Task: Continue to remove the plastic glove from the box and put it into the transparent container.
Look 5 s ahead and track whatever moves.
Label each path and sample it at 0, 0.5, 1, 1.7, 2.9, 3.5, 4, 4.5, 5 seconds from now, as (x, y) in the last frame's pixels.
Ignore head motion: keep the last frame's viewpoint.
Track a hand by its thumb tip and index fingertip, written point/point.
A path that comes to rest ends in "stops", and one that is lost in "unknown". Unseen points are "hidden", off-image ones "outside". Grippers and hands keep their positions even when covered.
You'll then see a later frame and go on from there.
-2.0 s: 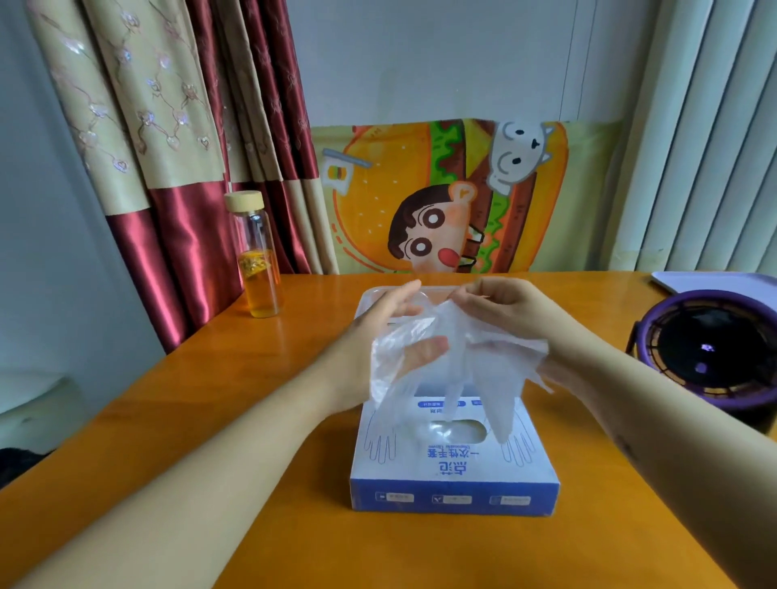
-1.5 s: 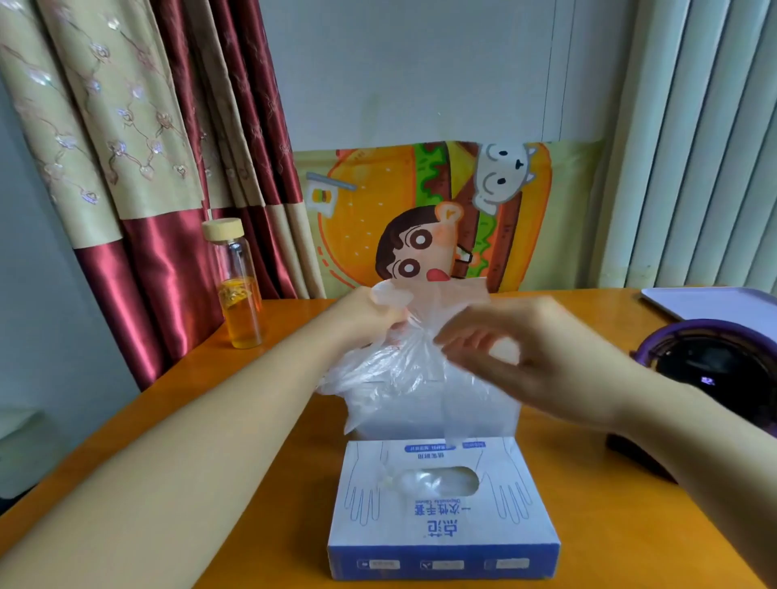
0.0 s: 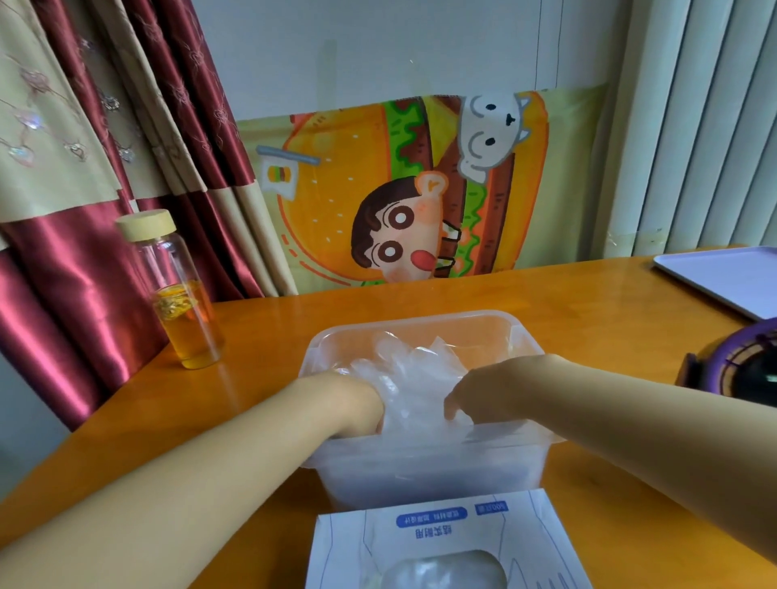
blue and white glove box: (444, 554) (444, 554) (444, 554) (444, 554) outside (467, 574) (465, 565) stops
clear plastic glove: (415, 391) (393, 388) (404, 386) (415, 390) (390, 442) (390, 442) hidden hidden hidden
clear plastic glove: hidden hidden hidden hidden outside (509, 519) (419, 478) (420, 381) (398, 376)
left hand: (363, 426)/(367, 426) (368, 341)/(390, 344) (360, 413)/(355, 411) (386, 427)/(361, 419) outside/(456, 563) outside/(411, 473) (340, 385)/(372, 398) (405, 336)/(411, 357) (325, 227)/(345, 207)
right hand: (467, 409)/(440, 401) (459, 455)/(419, 419) (451, 445)/(414, 422) (464, 381)/(445, 367) (415, 527)/(416, 533) (558, 310)/(561, 330) (515, 337)/(513, 359) (469, 371)/(450, 338) (462, 389)/(467, 353)

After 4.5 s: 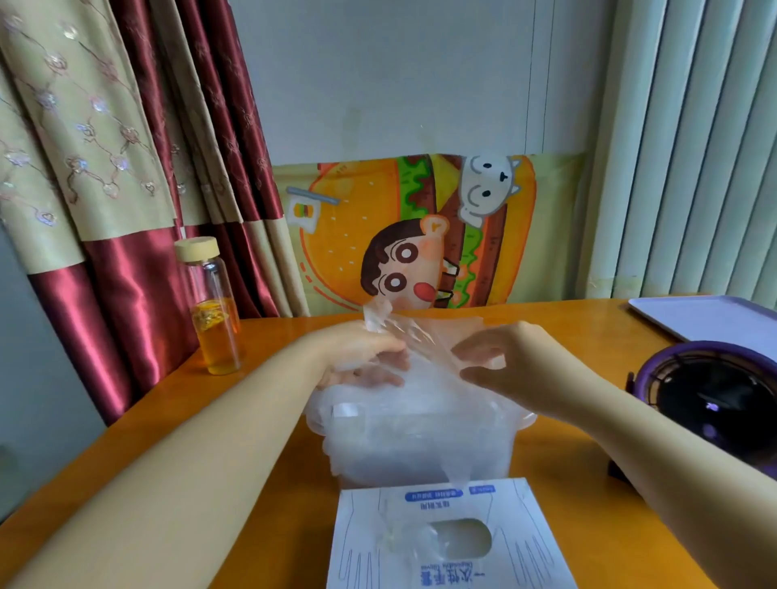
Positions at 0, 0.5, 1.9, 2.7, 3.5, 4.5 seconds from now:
blue and white glove box: (447, 543) (447, 543) (447, 543) (457, 565) (451, 551) (451, 551)
clear plastic glove: (419, 376) (401, 379) (405, 384) (390, 402) hidden hidden
clear plastic glove: hidden hidden hidden (407, 561) (402, 412) (438, 381)
left hand: (408, 344)/(412, 361) (352, 259)/(368, 245) (376, 387)/(380, 389) outside/(433, 505) (380, 343)/(391, 360) (434, 397)/(446, 389)
right hand: (455, 370)/(443, 347) (451, 393)/(457, 366) (445, 504)/(416, 502) (400, 492)/(401, 500) (449, 309)/(445, 312) (465, 389)/(438, 358)

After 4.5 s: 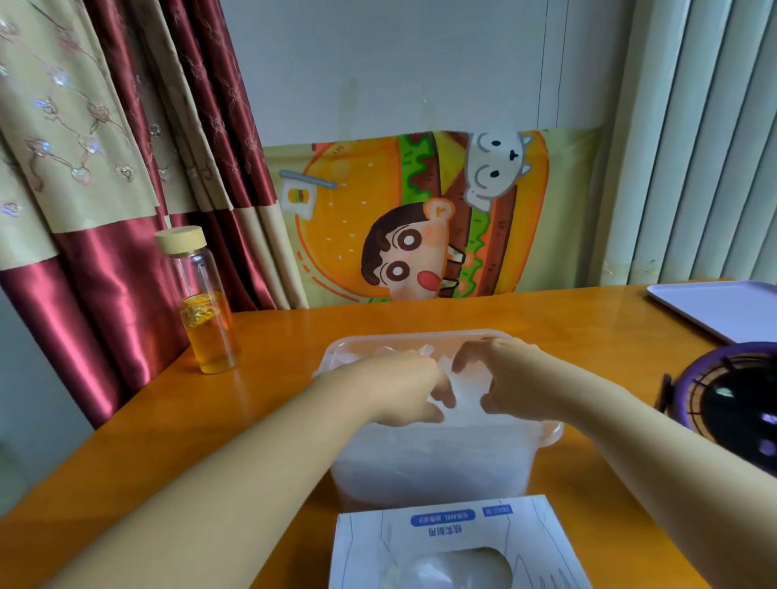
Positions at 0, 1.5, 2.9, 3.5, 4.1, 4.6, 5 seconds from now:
clear plastic glove: (449, 391) (419, 476) (419, 476) (419, 476) hidden hidden hidden
clear plastic glove: hidden hidden (434, 537) (438, 437) (427, 419) (409, 350) (385, 315)
left hand: (444, 405)/(457, 394) (446, 532)/(459, 530) outside/(456, 548) (467, 586)/(462, 518) (377, 329)/(370, 285) (379, 295)/(316, 211) (362, 262)/(309, 193)
right hand: (478, 394)/(447, 359) (449, 563)/(403, 559) (432, 490)/(419, 486) (465, 343)/(458, 323) (468, 330)/(478, 224) (466, 306)/(474, 273) (439, 290)/(428, 232)

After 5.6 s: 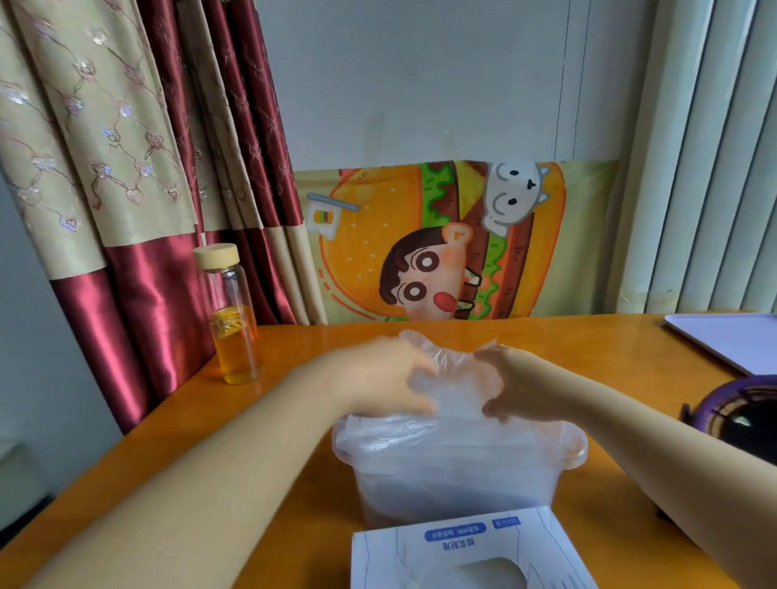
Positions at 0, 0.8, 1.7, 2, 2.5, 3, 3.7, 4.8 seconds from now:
blue and white glove box: (466, 559) (466, 559) (466, 559) (479, 580) (478, 573) (477, 574) (470, 578) (470, 578)
clear plastic glove: (447, 398) (446, 414) (446, 417) (446, 417) (446, 417) hidden hidden hidden
clear plastic glove: hidden hidden hidden hidden outside outside (477, 486) (458, 416)
left hand: (440, 400)/(444, 363) (406, 442)/(428, 433) outside/(465, 527) outside/(462, 526) outside/(452, 535) outside/(448, 497) (419, 372)/(415, 382) (464, 379)/(478, 354)
right hand: (481, 406)/(469, 345) (505, 444)/(497, 422) (478, 586)/(451, 571) (462, 579)/(453, 586) (460, 546)/(457, 538) (503, 382)/(509, 407) (509, 352)/(496, 365) (492, 405)/(462, 371)

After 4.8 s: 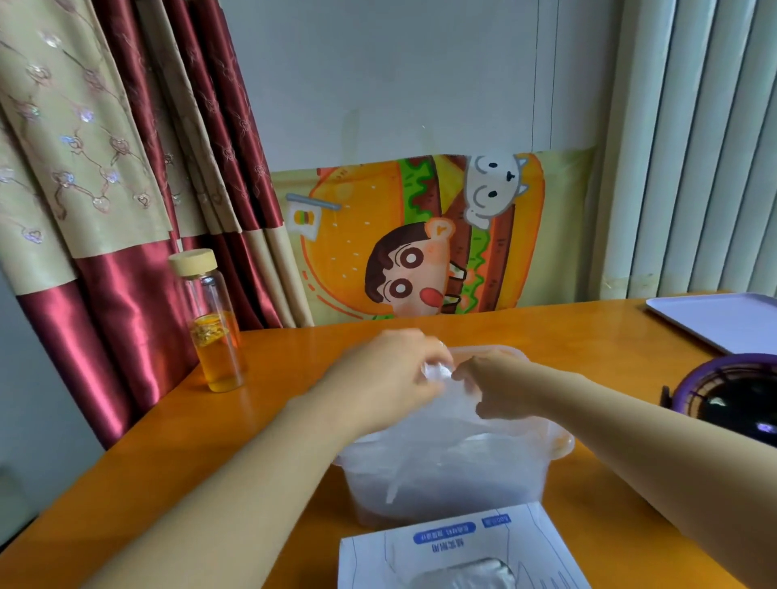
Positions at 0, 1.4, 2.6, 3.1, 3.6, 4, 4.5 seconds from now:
blue and white glove box: (459, 556) (459, 556) (482, 583) outside (469, 565) stops
clear plastic glove: (437, 413) (415, 434) (415, 434) (415, 434) hidden hidden hidden
clear plastic glove: (464, 576) (464, 576) (472, 496) (503, 476) (500, 374) (434, 373) (394, 354)
left hand: (445, 375)/(458, 349) (386, 382)/(397, 367) outside/(458, 532) outside/(442, 544) (374, 537)/(366, 383) (427, 298)/(430, 263) (386, 286)/(393, 286)
right hand: (477, 399)/(447, 367) (474, 411)/(464, 398) (460, 375)/(457, 378) (467, 340)/(497, 384) (482, 236)/(519, 289) (422, 246)/(442, 298) (436, 316)/(437, 308)

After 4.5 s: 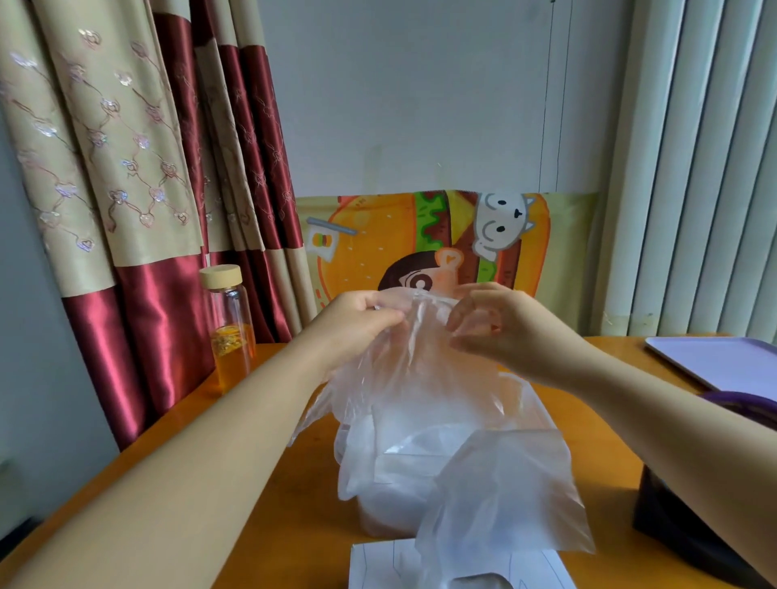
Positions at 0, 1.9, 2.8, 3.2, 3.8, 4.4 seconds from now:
blue and white glove box: (455, 571) (455, 571) (489, 563) (488, 570) (472, 559) (472, 559)
clear plastic glove: (407, 370) (441, 425) (389, 429) (389, 429) (389, 429) hidden
clear plastic glove: (504, 500) (504, 500) (467, 434) (470, 430) (492, 434) (415, 401)
left hand: (402, 310)/(408, 309) (424, 448)/(426, 419) (427, 345)/(440, 376) (455, 501)/(454, 486) (376, 416)/(398, 379) (344, 326)/(360, 328)
right hand: (446, 338)/(447, 332) (479, 421)/(463, 415) (429, 338)/(436, 364) (431, 337)/(430, 341) (442, 328)/(469, 336) (438, 318)/(462, 340)

